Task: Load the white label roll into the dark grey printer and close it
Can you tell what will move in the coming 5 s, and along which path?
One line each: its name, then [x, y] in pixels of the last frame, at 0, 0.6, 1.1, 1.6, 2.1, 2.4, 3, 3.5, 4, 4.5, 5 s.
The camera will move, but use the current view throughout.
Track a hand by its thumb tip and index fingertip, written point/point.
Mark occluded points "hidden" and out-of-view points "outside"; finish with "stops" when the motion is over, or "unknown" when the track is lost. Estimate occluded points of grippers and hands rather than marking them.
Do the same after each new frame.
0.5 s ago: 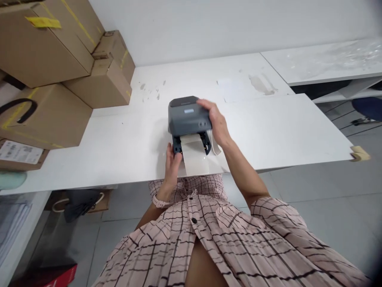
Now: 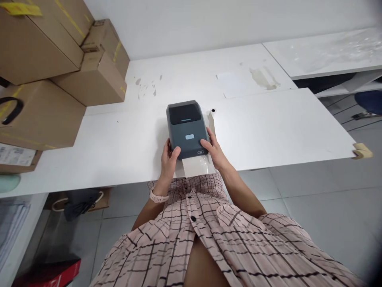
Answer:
dark grey label printer: [187, 130] [187, 130] [188, 130] [186, 129] [187, 131] [186, 122] [182, 113] [184, 109] [185, 113] stops
wide white label roll: [185, 126] [185, 126] [185, 126] [185, 126] [185, 126] [185, 126] [185, 126] [184, 126] [210, 96] [243, 89] [217, 103]
left hand: [179, 145]/[173, 134] [184, 161]/[182, 164] [192, 165]/[190, 174] [173, 149]/[169, 141] [168, 149]/[167, 135] [164, 122]/[159, 109] [175, 133]/[169, 118] stops
right hand: [200, 139]/[206, 125] [202, 139]/[208, 125] [202, 140]/[209, 124] [189, 149]/[185, 137] [211, 141]/[209, 127] [212, 103]/[207, 82] [182, 66]/[188, 34] [187, 136]/[170, 114] [210, 103]/[208, 81] [242, 98]/[240, 79] [218, 109]/[215, 96]

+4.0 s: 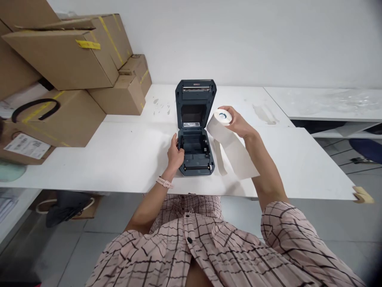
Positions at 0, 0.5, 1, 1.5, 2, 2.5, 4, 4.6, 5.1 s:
dark grey label printer: [195, 132] [194, 132] [193, 133] [193, 132] [195, 132] [195, 131] [194, 131] [196, 148] [196, 146]
wide white label roll: [220, 122] [248, 121] [224, 128] [219, 129] stops
small narrow label roll: [219, 136] [219, 136] [219, 136] [214, 137] [222, 144] [193, 149] [193, 149] hidden hidden
left hand: [183, 149]/[176, 133] [183, 149]/[177, 133] [182, 149]/[177, 134] [182, 149]/[179, 134] [182, 150]/[180, 135] [182, 150]/[180, 135] [195, 167]/[179, 149] [178, 163]/[167, 153] [193, 164]/[183, 152]
right hand: [219, 128]/[218, 110] [247, 128]/[246, 112] [224, 133]/[222, 122] [222, 137]/[210, 133] [223, 149]/[214, 144] [192, 153]/[188, 148] [220, 100]/[220, 87] [209, 154]/[209, 143] [208, 158]/[212, 145]

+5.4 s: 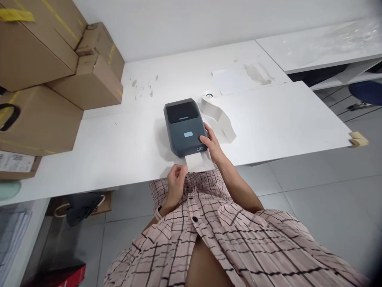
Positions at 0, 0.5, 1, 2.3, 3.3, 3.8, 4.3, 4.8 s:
dark grey label printer: [186, 128] [186, 128] [185, 127] [181, 108] [181, 110] [180, 111] [183, 110] [181, 108]
wide white label roll: [207, 102] [207, 102] [207, 102] [207, 102] [207, 102] [207, 102] [194, 111] [179, 122]
small narrow label roll: hidden hidden hidden [184, 127] [246, 110] [224, 110] stops
left hand: [186, 161]/[184, 166] [194, 160]/[192, 172] [174, 148]/[168, 137] [177, 130]/[166, 116] [173, 131]/[167, 117] stops
right hand: [200, 135]/[202, 121] [200, 136]/[201, 124] [196, 141]/[195, 132] [184, 128]/[183, 129] [247, 116]/[242, 109] [224, 104]/[216, 89] unknown

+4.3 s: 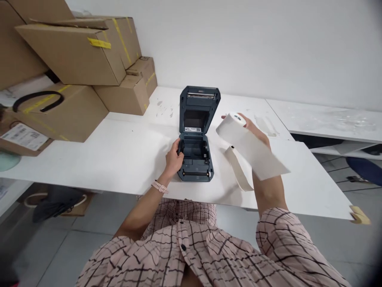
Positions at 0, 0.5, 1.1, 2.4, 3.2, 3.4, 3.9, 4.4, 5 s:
dark grey label printer: [196, 137] [195, 135] [196, 135] [195, 136] [196, 152] stops
wide white label roll: [207, 141] [192, 147] stops
left hand: [181, 153]/[180, 138] [180, 153]/[179, 137] [182, 153]/[177, 134] [191, 169]/[176, 154] [181, 162]/[167, 149] [189, 160]/[173, 148] [185, 183]/[186, 188] [198, 196]/[192, 199] [192, 173]/[177, 154]

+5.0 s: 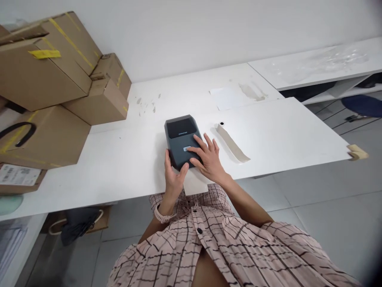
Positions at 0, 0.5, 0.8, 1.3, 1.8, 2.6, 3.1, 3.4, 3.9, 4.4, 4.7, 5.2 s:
dark grey label printer: [184, 142] [185, 143] [185, 143] [184, 142] [181, 127] stops
wide white label roll: [183, 138] [183, 138] [183, 138] [183, 138] [183, 138] [183, 138] [184, 139] [201, 127] [208, 122] [204, 120] stops
small narrow label roll: [221, 125] [221, 125] [221, 125] [221, 125] [221, 125] [221, 125] [221, 125] [221, 125] [221, 125] [221, 125] [222, 127] [182, 144]
left hand: [185, 163]/[167, 149] [178, 163]/[168, 152] [176, 162]/[167, 151] [167, 161]/[165, 147] [172, 140]/[164, 130] [173, 146]/[173, 140] stops
right hand: [190, 160]/[187, 151] [209, 155]/[204, 142] [213, 153]/[206, 142] [214, 150]/[206, 137] [188, 92]/[191, 73] [185, 142]/[174, 134] [186, 147]/[170, 132] [206, 135]/[192, 107] [210, 127]/[202, 105] [224, 124]/[219, 116] [221, 134]/[220, 129] [184, 145]/[178, 140]

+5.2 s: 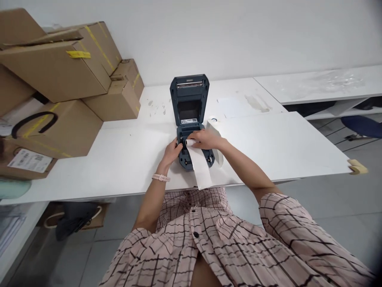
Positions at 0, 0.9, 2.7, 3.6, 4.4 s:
dark grey label printer: [192, 128] [192, 126] hidden [195, 142] [195, 142]
right hand: [194, 145]/[187, 140] [198, 167]/[190, 164] [220, 78]/[214, 66] [207, 151]/[207, 138] [201, 155]/[196, 148]

